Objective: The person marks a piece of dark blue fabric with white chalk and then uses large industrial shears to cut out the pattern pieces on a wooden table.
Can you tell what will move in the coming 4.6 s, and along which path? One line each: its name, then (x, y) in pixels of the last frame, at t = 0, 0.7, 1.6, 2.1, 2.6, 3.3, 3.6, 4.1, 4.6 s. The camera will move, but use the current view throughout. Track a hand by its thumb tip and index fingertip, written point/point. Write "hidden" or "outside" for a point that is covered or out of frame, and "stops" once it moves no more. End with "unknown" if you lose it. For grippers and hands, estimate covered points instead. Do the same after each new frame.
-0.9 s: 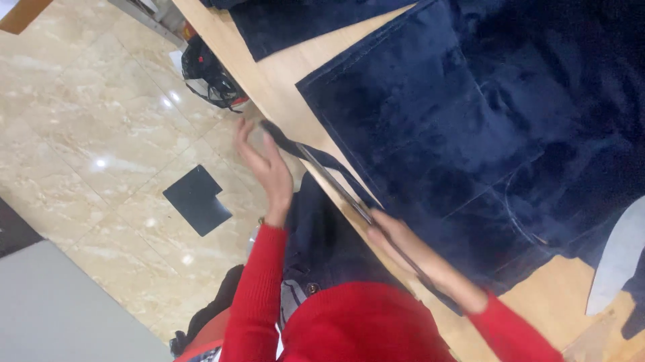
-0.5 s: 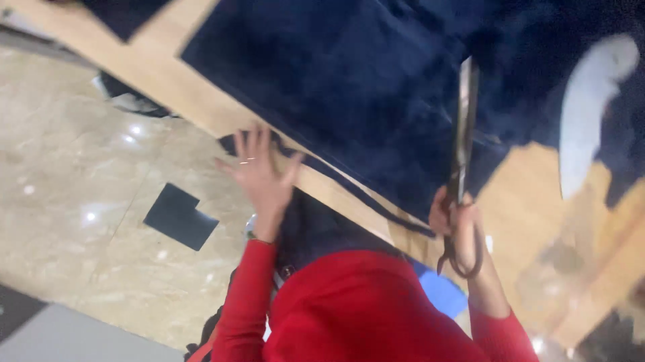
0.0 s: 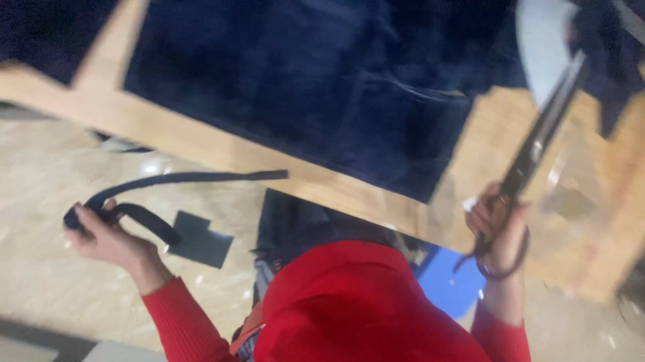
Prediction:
large metal shears: (520, 176) (286, 161) (477, 226) (561, 193) (587, 186) (591, 191) (591, 191) (591, 191) hidden
narrow dark blue fabric strip: (136, 187) (38, 126) hidden hidden hidden hidden hidden hidden hidden
dark blue fabric pattern piece: (302, 90) (302, 90) (302, 90) (302, 90) (302, 90) (303, 83) (297, 80) (462, 160) (641, 231)
left hand: (80, 208)/(85, 211) (6, 120)/outside (255, 94)/(250, 51) (199, 72)/(165, 37) (163, 57)/(129, 31) (171, 20)/(157, 19) (151, 41)/(161, 6) (401, 38)/(396, 29) outside/(604, 92)
right hand: (530, 204)/(486, 193) (290, 184)/(284, 181) (454, 238)/(465, 237) (534, 202)/(554, 208) (563, 196)/(588, 191) (433, 149)/(440, 151) (435, 146)/(450, 142) (548, 238)/(556, 233) outside

